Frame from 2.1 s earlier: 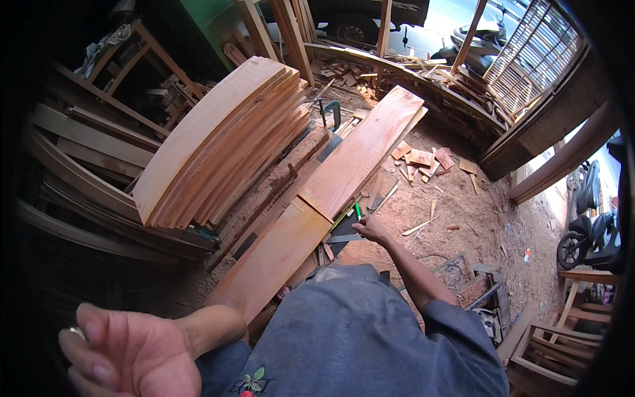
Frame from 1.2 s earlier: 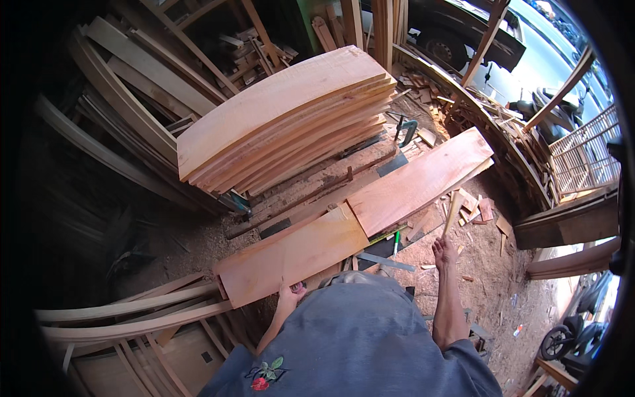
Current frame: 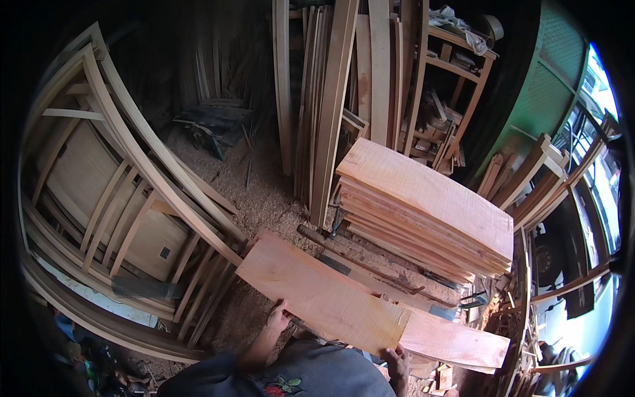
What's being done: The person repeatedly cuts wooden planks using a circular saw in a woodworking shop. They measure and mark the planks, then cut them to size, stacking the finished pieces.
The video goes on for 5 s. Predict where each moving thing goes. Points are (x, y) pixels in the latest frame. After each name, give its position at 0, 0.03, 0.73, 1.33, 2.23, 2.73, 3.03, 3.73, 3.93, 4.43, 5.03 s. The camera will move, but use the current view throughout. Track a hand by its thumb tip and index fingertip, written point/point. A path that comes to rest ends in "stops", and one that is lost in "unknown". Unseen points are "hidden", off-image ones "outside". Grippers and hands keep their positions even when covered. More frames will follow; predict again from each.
short yellowish-pink plank: (322, 296) (325, 295) (413, 230) (446, 193) stops
long pink plank with a knot: (456, 340) (456, 340) (456, 340) (456, 340) (442, 338) (442, 338) (441, 336) (430, 332) (401, 322) (348, 314) (346, 303)
left hand: (285, 299)/(285, 296) (286, 301)/(287, 297) (374, 208)/(375, 207) (319, 230)/(316, 237) (317, 296)/(313, 301) (398, 306)/(399, 293) (393, 313)/(392, 299) (380, 297)/(380, 296) (350, 279)/(351, 277) (278, 246)/(270, 245) (297, 246)/(289, 235)
right hand: (387, 350)/(386, 344) (391, 352)/(390, 345) (461, 336)/(460, 329) (532, 241)/(530, 245) (375, 334)/(370, 345) (384, 332)/(377, 336) (385, 329)/(376, 335) (400, 347)/(381, 346) (423, 353)/(410, 347) (367, 341)/(359, 340) (364, 347)/(357, 351)

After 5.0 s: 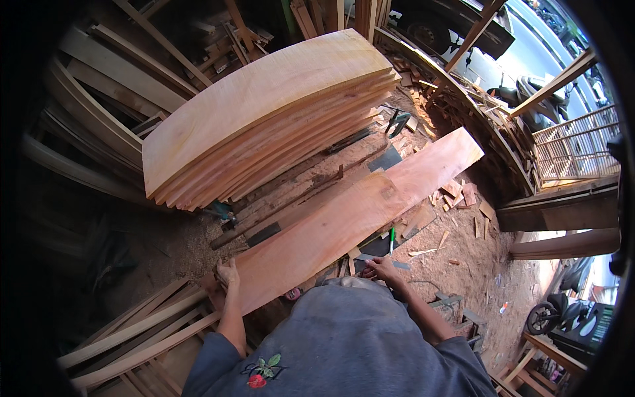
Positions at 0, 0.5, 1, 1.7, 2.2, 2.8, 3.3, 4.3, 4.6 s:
long pink plank with a knot: (313, 243) (327, 230) (323, 240) (321, 227) (318, 225) (325, 233) (309, 243) (315, 235) (315, 233)
red and grey circular saw: hidden (451, 369) (451, 369) (455, 370) (454, 369) (480, 375) (455, 319) (409, 253) (413, 252)
left hand: (233, 259)/(220, 260) (321, 212)/(313, 217) (310, 217)/(301, 221) (302, 246)/(282, 220) (298, 242)/(280, 216) (307, 248)/(279, 223) (314, 253)/(280, 230) (312, 259)/(276, 235) (309, 258)/(274, 234)
right hand: (365, 260)/(365, 267) (402, 289)/(398, 294) (409, 307)/(404, 310) (429, 366)/(432, 366) (423, 365)/(424, 360) (474, 373)/(473, 372) (436, 325)/(439, 316) (355, 269)/(360, 270) (356, 268)/(362, 270)

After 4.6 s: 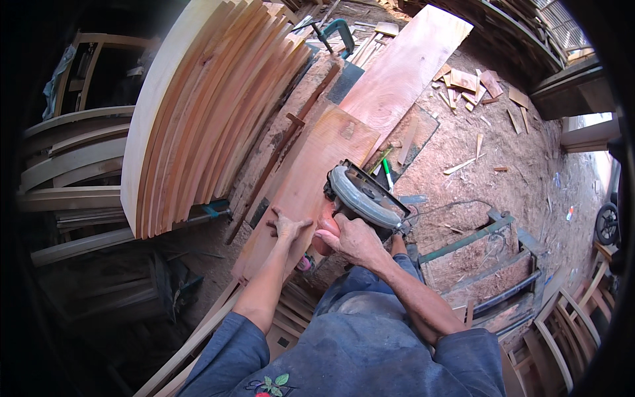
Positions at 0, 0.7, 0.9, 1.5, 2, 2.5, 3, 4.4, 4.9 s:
long pink plank with a knot: (300, 195) (300, 193) (301, 192) (298, 194) (296, 195) (292, 196) (289, 197) (272, 235) (269, 236)
red and grey circular saw: (357, 203) (359, 198) (360, 197) (359, 192) (356, 187) (355, 187) (346, 179) (316, 162) (311, 159)
right hand: (320, 233)/(342, 228) (322, 231)/(344, 228) (322, 230)/(343, 227) (322, 229)/(342, 226) (317, 225)/(338, 222) (316, 225)/(338, 223) (306, 217)/(327, 214) (280, 195)/(303, 195) (276, 192)/(298, 192)

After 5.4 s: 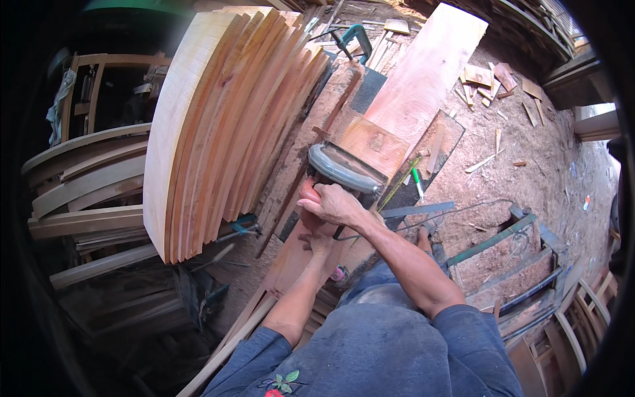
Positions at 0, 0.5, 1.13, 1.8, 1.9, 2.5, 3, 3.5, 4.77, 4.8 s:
long pink plank with a knot: (298, 251) (301, 245) (316, 201) (313, 189) (311, 191) (311, 185) (324, 206) (332, 224) (331, 228) (322, 228)
red and grey circular saw: (339, 177) (338, 184) (557, 313) (551, 324) (548, 321) (540, 316) (536, 315) hidden hidden hidden
left hand: (337, 235)/(310, 224) (346, 230)/(306, 221) (339, 225)/(299, 214) (332, 220)/(294, 207) (334, 220)/(297, 206) (332, 217)/(305, 208) (343, 232)/(311, 220) (331, 261)/(332, 263) (310, 289)/(310, 282) (302, 291)/(303, 283)
right hand: (300, 203)/(322, 200) (309, 208)/(329, 201) (545, 281)/(535, 277) (524, 315)/(531, 315) (517, 313)/(523, 314) (512, 301)/(516, 301) (484, 275)/(491, 271) (394, 188)/(403, 184) (415, 144)/(421, 144) (416, 142)/(421, 141)

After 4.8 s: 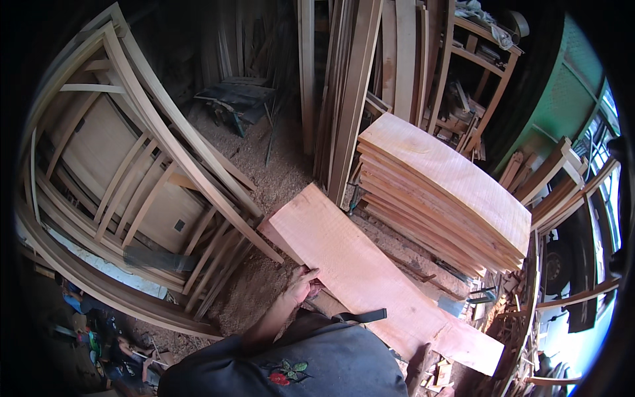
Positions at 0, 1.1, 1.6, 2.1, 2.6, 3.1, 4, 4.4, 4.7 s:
long pink plank with a knot: (352, 273) (455, 180) (457, 171) stops
square wood offcut with a knot: (418, 313) (418, 313) (418, 313) (420, 310) (430, 327) (488, 388) (494, 362) stops
short brown wooden block: (369, 317) (369, 317) (369, 317) (369, 317) (369, 317) (369, 317) (369, 317) (386, 294) (425, 346)
left hand: (318, 269)/(321, 266) (340, 223)/(339, 227) (320, 260)/(317, 263) (325, 261)/(322, 265) (336, 268)/(332, 272) (341, 275)/(337, 279) (316, 276)/(314, 280) (300, 284)/(296, 289) (341, 280)/(337, 287)
right hand: (427, 341)/(420, 342) (543, 246)/(528, 258) (498, 280)/(491, 284) (393, 320)/(423, 325) (420, 327)/(417, 333) (452, 388)/(443, 387) (379, 316)/(381, 323) (371, 310)/(379, 313) (412, 348)/(409, 350)

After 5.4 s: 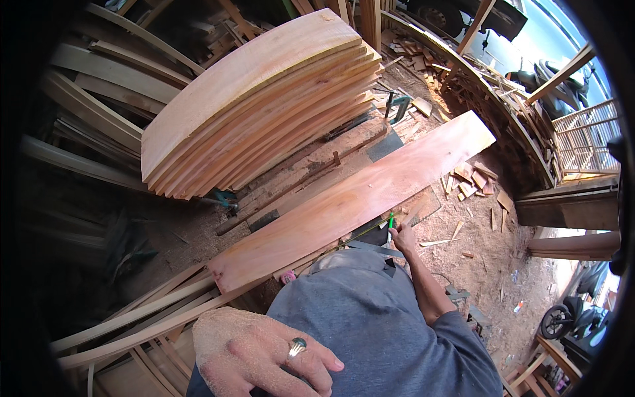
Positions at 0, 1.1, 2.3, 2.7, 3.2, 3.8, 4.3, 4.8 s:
green and white marker: (391, 224) (408, 240) (431, 182) (362, 202) (355, 210) (363, 204) (364, 208) (356, 224)
pink tape measure: (288, 277) (297, 275) (307, 264) (325, 220) (332, 226) (330, 234) (334, 230) (336, 234)
left hand: outside (303, 273)/(286, 268) (322, 251)/(314, 257) (340, 217)/(329, 225) (345, 223)/(342, 227) (339, 228)/(339, 232) (346, 223)/(345, 230) (347, 233)/(343, 234)
right hand: (391, 228)/(399, 231) (405, 248)/(404, 250) (412, 179)/(409, 186) (349, 207)/(350, 215) (343, 215)/(347, 222) (351, 210)/(353, 218) (355, 211)/(355, 214) (347, 231)/(348, 229)

